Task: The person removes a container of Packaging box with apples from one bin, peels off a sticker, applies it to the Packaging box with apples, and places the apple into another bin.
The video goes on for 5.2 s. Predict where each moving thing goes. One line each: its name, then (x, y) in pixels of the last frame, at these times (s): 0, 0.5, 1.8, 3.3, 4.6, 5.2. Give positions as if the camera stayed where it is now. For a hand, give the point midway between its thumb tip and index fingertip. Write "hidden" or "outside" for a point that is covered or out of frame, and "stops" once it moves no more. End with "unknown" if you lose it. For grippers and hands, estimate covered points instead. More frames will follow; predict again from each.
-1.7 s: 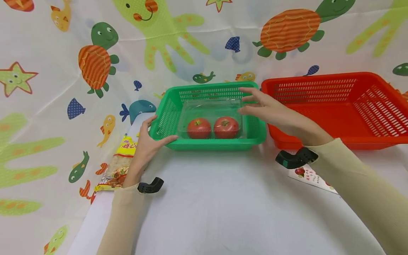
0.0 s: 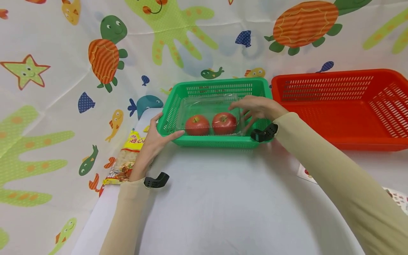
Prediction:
clear plastic box of apples: (210, 116) (209, 115) (204, 112) (227, 109) (248, 186) (246, 180)
right hand: (229, 107) (228, 108) (222, 100) (262, 85) (277, 166) (276, 163)

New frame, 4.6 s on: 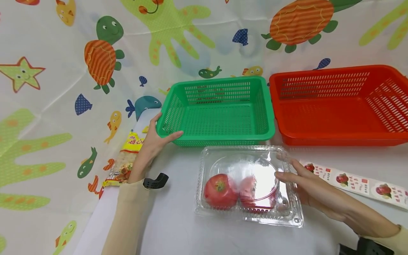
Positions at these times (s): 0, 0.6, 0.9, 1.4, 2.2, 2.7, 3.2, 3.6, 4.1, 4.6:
white strip of apple labels: (356, 184) (356, 184) (356, 184) (356, 184) (356, 184) (350, 185) (358, 187) (338, 170) (279, 127) (259, 127)
apple sticker: (317, 171) (317, 171) (317, 171) (317, 171) (317, 171) (316, 172) (321, 169) (311, 144) (277, 96) (262, 101)
right hand: (276, 164) (275, 161) (275, 162) (274, 161) (307, 164) (331, 177) (332, 183) (313, 159) (261, 117) (247, 115)

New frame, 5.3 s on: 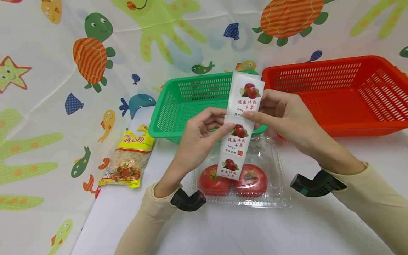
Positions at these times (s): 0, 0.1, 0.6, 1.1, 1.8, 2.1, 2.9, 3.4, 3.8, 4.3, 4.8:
white strip of apple labels: (240, 125) (238, 127) (235, 129) (236, 138) (231, 138) (228, 141) (187, 133) (170, 159) (172, 169) (172, 176) (174, 176)
apple sticker: (248, 100) (247, 101) (243, 103) (240, 118) (239, 121) (240, 119) (240, 115) (243, 117) (242, 119) stops
left hand: (229, 122) (229, 122) (229, 123) (231, 126) (230, 129) (227, 130) (174, 135) (163, 153) (168, 164) (169, 171) (170, 170)
right hand: (244, 107) (248, 102) (246, 114) (240, 127) (239, 125) (243, 121) (255, 114) (256, 118) (255, 118) stops

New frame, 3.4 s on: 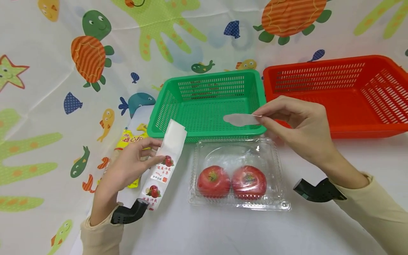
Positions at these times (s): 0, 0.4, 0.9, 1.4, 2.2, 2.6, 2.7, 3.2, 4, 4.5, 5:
white strip of apple labels: (164, 164) (167, 173) (168, 179) (170, 179) (176, 155) stops
apple sticker: (242, 119) (240, 121) (240, 122) (239, 123) (241, 123) (236, 120) (235, 120) (229, 124) (233, 127) (233, 142) (232, 159)
left hand: (162, 154) (166, 164) (168, 171) (169, 170) (168, 155) (199, 151) (209, 149) (221, 120) (221, 129) (224, 140) (223, 158)
right hand: (256, 119) (255, 120) (255, 121) (254, 123) (254, 121) (249, 120) (248, 119) (233, 134) (237, 125) (236, 142) (234, 158)

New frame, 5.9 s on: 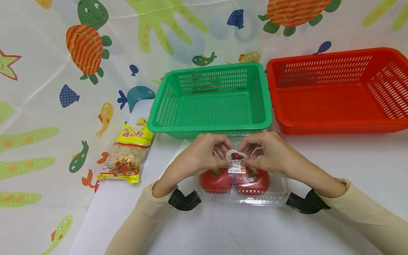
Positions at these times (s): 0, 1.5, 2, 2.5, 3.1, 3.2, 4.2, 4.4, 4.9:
left hand: (229, 161) (228, 154) (226, 154) (224, 160) (225, 165) (226, 164) (224, 177) (224, 181) (206, 156)
right hand: (237, 161) (240, 154) (242, 154) (244, 159) (242, 163) (242, 163) (244, 175) (246, 181) (270, 153)

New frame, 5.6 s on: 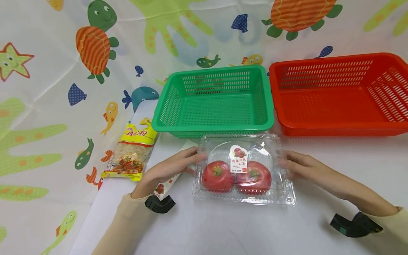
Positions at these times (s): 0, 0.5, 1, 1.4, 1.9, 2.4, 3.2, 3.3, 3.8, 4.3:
clear plastic box of apples: (243, 170) (243, 168) (248, 173) (256, 154) (273, 126) (271, 144) (251, 175) stops
apple sticker: (238, 159) (237, 161) (242, 171) (249, 155) (265, 128) (265, 141) (246, 169) (246, 170) (247, 165) (247, 164)
left hand: (201, 152) (203, 151) (205, 157) (203, 140) (211, 118) (213, 129) (211, 149) (211, 149) (209, 150) (232, 161)
right hand: (279, 157) (276, 154) (283, 156) (298, 137) (316, 103) (310, 125) (283, 157) (281, 157) (283, 152) (263, 160)

